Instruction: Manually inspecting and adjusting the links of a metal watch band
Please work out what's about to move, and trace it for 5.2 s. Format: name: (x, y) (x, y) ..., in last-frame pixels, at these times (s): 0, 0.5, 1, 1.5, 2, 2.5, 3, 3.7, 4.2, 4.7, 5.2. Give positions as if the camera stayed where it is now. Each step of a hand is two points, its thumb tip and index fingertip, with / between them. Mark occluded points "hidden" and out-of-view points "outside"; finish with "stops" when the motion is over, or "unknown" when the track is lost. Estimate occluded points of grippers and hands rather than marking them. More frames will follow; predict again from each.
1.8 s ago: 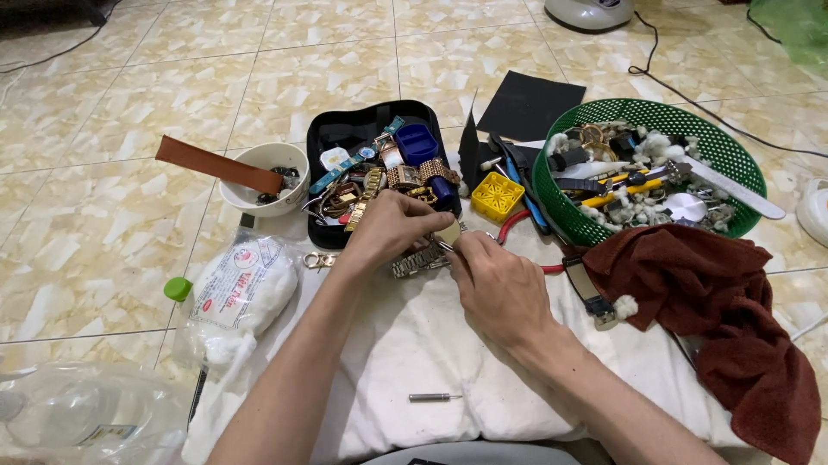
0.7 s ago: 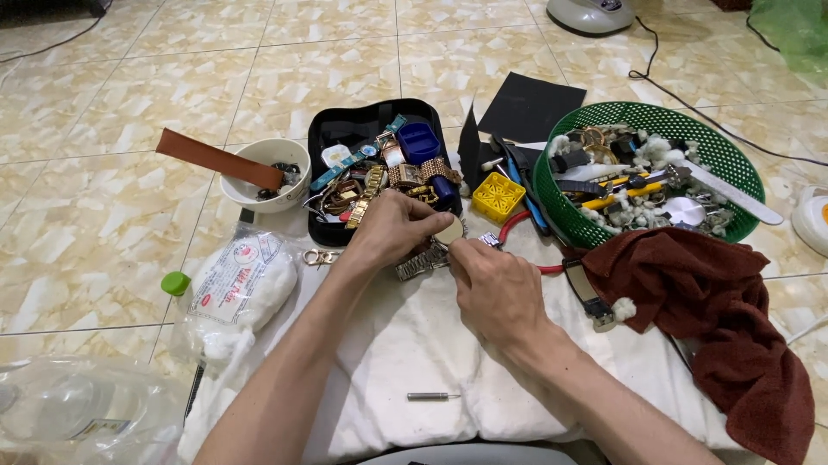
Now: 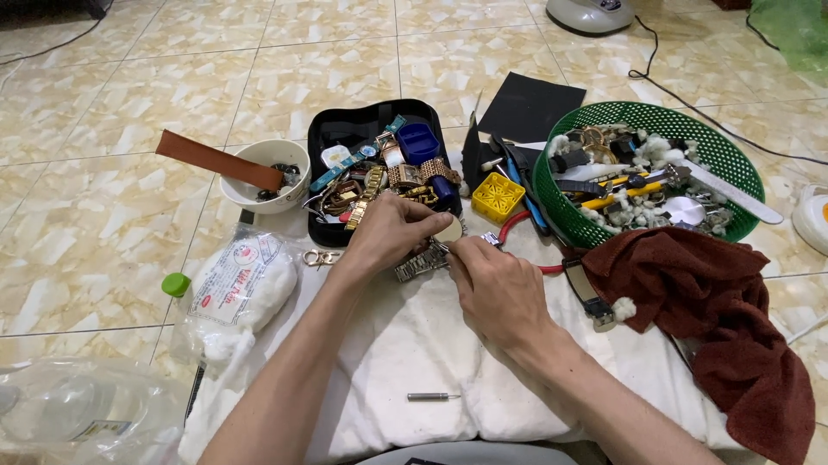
silver metal-band wristwatch: (439, 247) (438, 248) (439, 248) (437, 249) (437, 247) (432, 251) (435, 249) (438, 244) (439, 231) (445, 219) (454, 233)
thin metal pry tool: (446, 247) (446, 248) (448, 247) (447, 245) (447, 242) (444, 239) hidden hidden (473, 229) (480, 230) (499, 220)
left hand: (445, 222)/(444, 224) (448, 221)/(442, 224) (449, 219)/(441, 227) (448, 217)/(441, 225) (447, 217)/(439, 225) (446, 216)/(440, 224) (443, 217)/(439, 228) (438, 216)/(441, 225) (435, 205)/(438, 211) (441, 215)/(427, 197) (447, 230)/(441, 220)
right hand: (453, 253)/(452, 256) (455, 254)/(452, 256) (455, 251)/(452, 253) (455, 249)/(452, 252) (453, 244)/(451, 246) (447, 240)/(446, 247) (451, 244)/(452, 257) (459, 244)/(457, 259) (467, 231)/(469, 226) (457, 249)/(471, 229) (489, 222)/(492, 209)

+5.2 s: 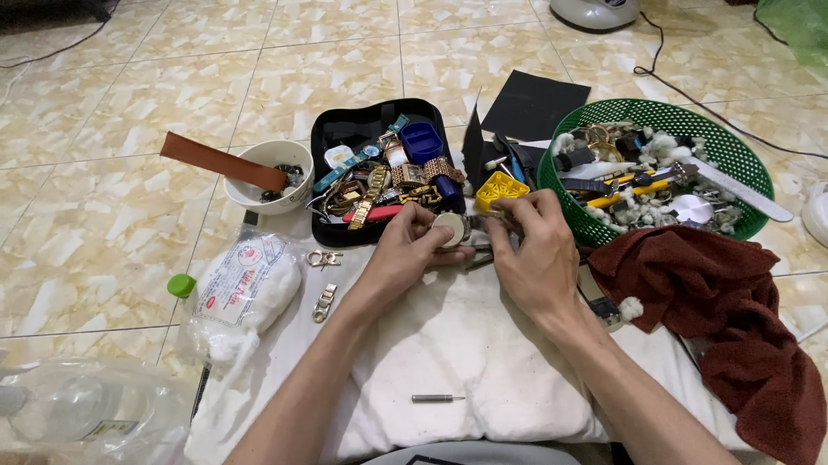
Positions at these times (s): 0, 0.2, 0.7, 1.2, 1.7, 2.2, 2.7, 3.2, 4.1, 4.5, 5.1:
thin metal pry tool: (501, 218) (493, 220) (486, 225) (482, 232) (484, 235) (485, 234) (491, 236) (493, 236) (489, 237) (487, 238) (479, 233)
right hand: (491, 220)/(494, 208) (483, 220)/(486, 202) (472, 227)/(477, 211) (470, 229)/(471, 222) (473, 230)/(470, 225) (470, 230)/(469, 224) (471, 229)/(467, 219) (472, 229)/(468, 220) (472, 229)/(468, 218) (470, 229)/(467, 219) (468, 230)/(468, 231)

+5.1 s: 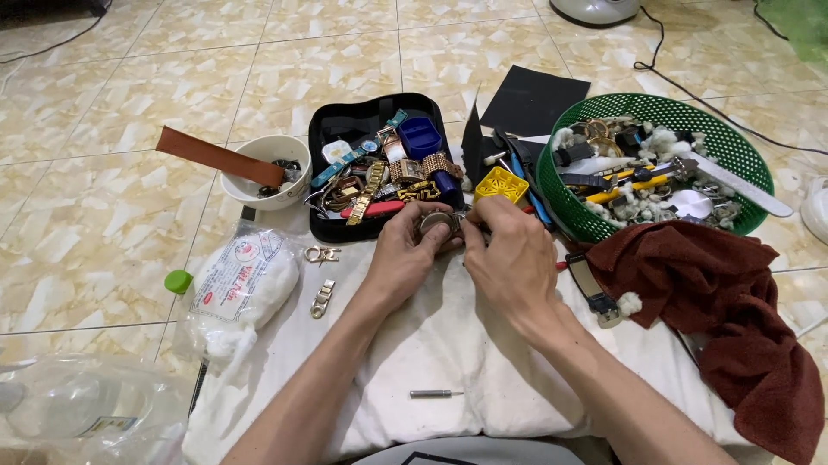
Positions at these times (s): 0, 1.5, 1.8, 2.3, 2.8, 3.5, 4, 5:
right hand: (468, 226)/(468, 227) (472, 232)/(474, 234) (477, 230)/(471, 234) (472, 231)/(473, 232) (471, 231)/(471, 231) (473, 231)/(473, 232) (474, 235)/(474, 237) (475, 236)/(476, 241)

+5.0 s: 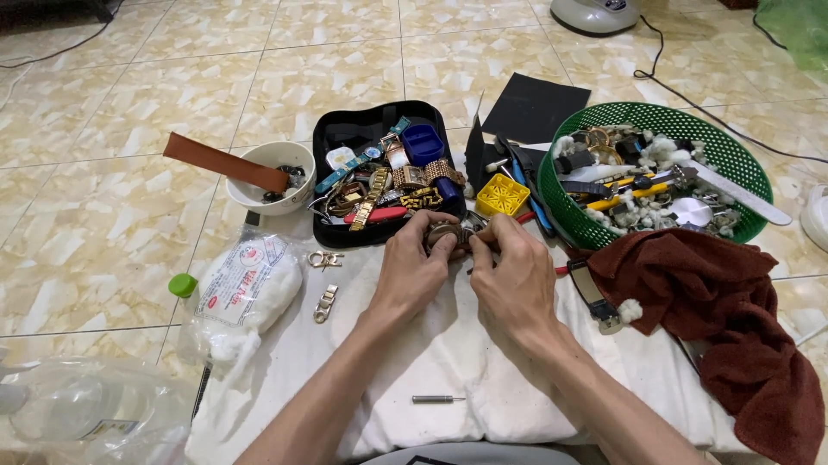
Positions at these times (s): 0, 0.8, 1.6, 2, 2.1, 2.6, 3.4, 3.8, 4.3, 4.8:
silver metal-band wristwatch: (452, 234) (451, 235) (447, 230) (443, 231) (444, 232) (441, 233) (438, 233) (435, 231) (411, 228) (420, 235)
thin metal pry tool: (484, 240) (484, 241) (521, 237) (523, 235) (524, 230) (514, 228) (511, 229) (506, 229) (473, 214) (460, 226)
left hand: (455, 241)/(464, 225) (452, 240)/(463, 223) (447, 234)/(456, 216) (450, 234)/(453, 216) (453, 237)/(455, 217) (451, 242)/(450, 219) (448, 242)/(451, 218) (440, 237)/(447, 217) (423, 230)/(428, 213) (430, 240)/(437, 226)
right hand: (476, 243)/(476, 249) (477, 243)/(479, 247) (499, 224)/(500, 224) (500, 224)/(501, 220) (500, 224)/(504, 217) (497, 242)/(494, 232) (490, 247)/(487, 235) (489, 245)/(484, 233) (469, 228)/(456, 212) (464, 235)/(456, 230)

